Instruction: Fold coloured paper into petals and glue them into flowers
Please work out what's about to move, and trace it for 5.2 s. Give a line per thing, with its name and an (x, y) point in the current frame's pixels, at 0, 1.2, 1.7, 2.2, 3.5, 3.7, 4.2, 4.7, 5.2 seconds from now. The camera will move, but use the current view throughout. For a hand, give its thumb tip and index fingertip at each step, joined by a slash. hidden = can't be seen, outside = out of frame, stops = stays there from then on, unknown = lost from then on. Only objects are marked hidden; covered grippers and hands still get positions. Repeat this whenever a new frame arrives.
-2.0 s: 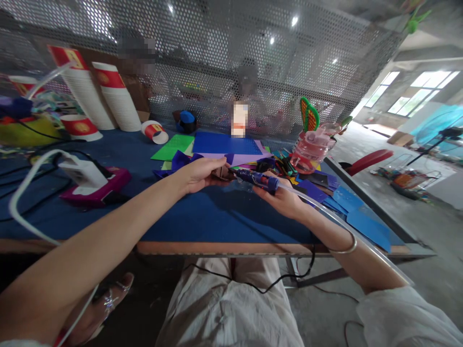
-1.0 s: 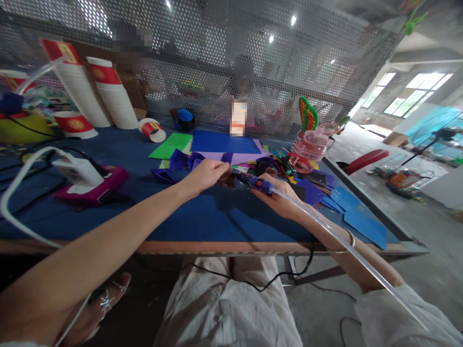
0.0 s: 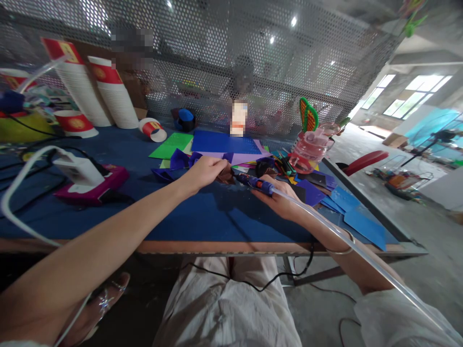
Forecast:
blue hot glue gun: (258, 184) (265, 178) (270, 174) stops
left hand: (230, 163)/(230, 170) (224, 160)/(231, 164) (230, 158)/(236, 167) (242, 159)/(239, 172) (240, 179)/(246, 175) (237, 182)/(244, 177) (232, 182)/(240, 170) (231, 174)/(239, 162) (232, 173)/(241, 161)
right hand: (252, 192)/(256, 192) (261, 188)/(265, 187) (265, 193)/(263, 202) (240, 172)/(240, 181) (243, 179)/(244, 184) (243, 180)/(242, 184) (241, 181)/(239, 186) (234, 180)/(231, 184) (238, 179)/(245, 189)

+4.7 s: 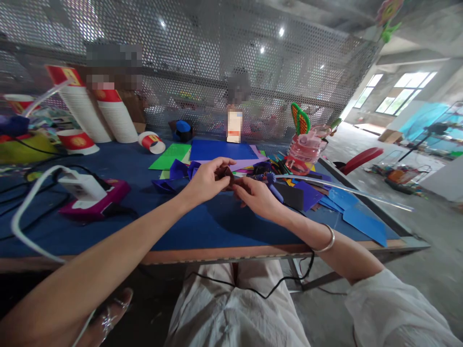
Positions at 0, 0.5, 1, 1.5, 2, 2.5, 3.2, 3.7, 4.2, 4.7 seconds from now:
brown folded paper petal: (226, 176) (228, 177) (232, 188) (230, 184) (227, 176) (230, 176) (228, 179) (224, 189) (220, 164) (242, 153)
left hand: (229, 180)/(236, 168) (230, 179)/(238, 167) (229, 183)/(239, 182) (227, 178)/(234, 172) (223, 172)/(228, 164) unknown
right hand: (232, 186)/(230, 190) (236, 184)/(243, 194) (242, 183)/(245, 191) (243, 176)/(244, 186) (234, 184)/(241, 198) (240, 181)/(246, 193) (240, 182)/(245, 195) (235, 191)/(239, 203) (234, 196)/(232, 207) (228, 202)/(230, 212)

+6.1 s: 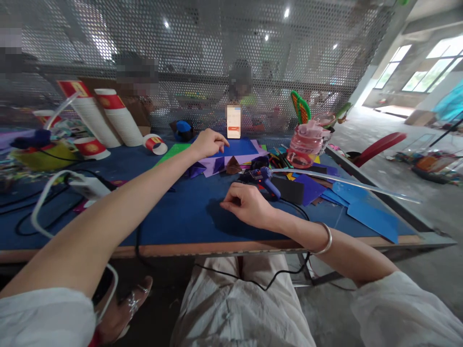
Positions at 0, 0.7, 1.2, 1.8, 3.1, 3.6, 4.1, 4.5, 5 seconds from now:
purple folded paper petal: (219, 164) (216, 161) (219, 203) (222, 198) (232, 186) (227, 173) (227, 185) (233, 183) (238, 182)
purple folded paper petal: (196, 170) (196, 170) (196, 170) (215, 175) (220, 179) (203, 167) (217, 180) (219, 180) (221, 180)
left hand: (222, 146)/(228, 148) (214, 161)/(213, 161) (199, 160)/(198, 158) (209, 168)/(208, 167) (231, 186)/(234, 178) (213, 168)/(212, 166) (225, 183)/(224, 170) (228, 183)/(227, 175) (232, 188)/(229, 187)
right hand: (223, 204)/(226, 209) (221, 193)/(222, 185) (227, 200)/(227, 199) (226, 194)/(227, 190) (233, 182)/(232, 184) (238, 176)/(231, 180) (231, 183)/(225, 188) (229, 187)/(228, 183) (233, 184)/(233, 183)

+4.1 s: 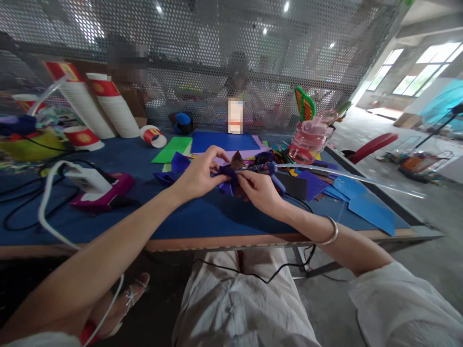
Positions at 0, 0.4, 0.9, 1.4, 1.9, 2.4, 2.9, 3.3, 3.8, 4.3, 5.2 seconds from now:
purple folded paper petal: (233, 179) (238, 177) (243, 177) (236, 179) (235, 178) (236, 181) (236, 181) (236, 177) (236, 180) (238, 176) (235, 182)
left hand: (230, 177)/(229, 163) (233, 177)/(232, 169) (238, 182)/(235, 181) (230, 183)/(233, 182) (229, 180)/(234, 182) (237, 175)/(238, 176) (236, 172)/(235, 178) (241, 182)/(237, 185) (236, 183)/(239, 183) (235, 176)/(235, 177) (235, 172)/(233, 178)
right hand: (237, 177)/(230, 182) (234, 181)/(232, 178) (238, 179)/(238, 177) (236, 183)/(238, 184) (236, 178)/(238, 179) (241, 174)/(242, 177) (240, 174)/(240, 174) (242, 173)/(242, 174) (241, 177)/(239, 178) (241, 175)/(246, 177) (241, 175)/(238, 177)

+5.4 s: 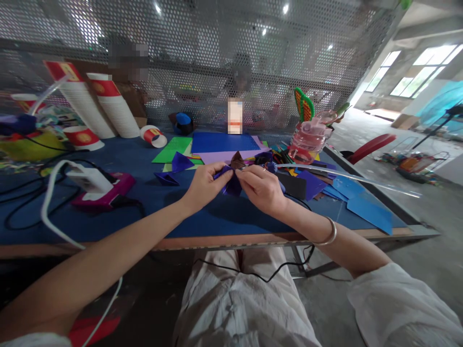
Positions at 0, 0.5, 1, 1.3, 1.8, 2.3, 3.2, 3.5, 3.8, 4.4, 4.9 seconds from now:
purple folded paper petal: (223, 173) (223, 173) (224, 177) (224, 178) (222, 176) (226, 185) (230, 175) (226, 178) (225, 177) (225, 182) (227, 187)
right hand: (240, 177)/(232, 180) (235, 175)/(236, 174) (238, 180)/(244, 183) (237, 185)/(242, 187) (232, 180)/(240, 184) (236, 181)/(244, 188) (242, 175)/(242, 173) (237, 177)/(238, 173) (239, 176)/(238, 172) (239, 176)/(237, 180) (239, 175)/(241, 180)

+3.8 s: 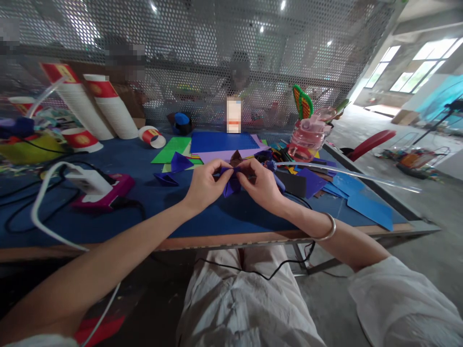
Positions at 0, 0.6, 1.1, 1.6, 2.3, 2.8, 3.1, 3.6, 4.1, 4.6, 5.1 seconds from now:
purple folded paper petal: (234, 183) (234, 186) (235, 187) (235, 188) (234, 177) (233, 169) (237, 174) (235, 181) (235, 184) (236, 185) (235, 188)
purple folded paper petal: (224, 176) (225, 182) (226, 186) (228, 186) (226, 174) (224, 166) (228, 172) (227, 178) (227, 185) (228, 185) (227, 189)
left hand: (232, 171)/(232, 173) (232, 172)/(232, 174) (233, 173)/(234, 175) (233, 174)/(234, 178) (230, 182)/(235, 186) (219, 161)/(219, 160) (228, 177)/(234, 167) (232, 174)/(233, 172) (238, 175)/(236, 173) (240, 177)/(234, 179) (238, 183)/(234, 180)
right hand: (238, 175)/(238, 172) (239, 175)/(236, 179) (238, 174)/(241, 179) (240, 178)/(240, 182) (241, 181)/(241, 186) (231, 177)/(239, 177) (243, 173)/(247, 173) (239, 176)/(236, 174) (243, 176)/(239, 180) (242, 177)/(240, 184) (242, 180)/(235, 189)

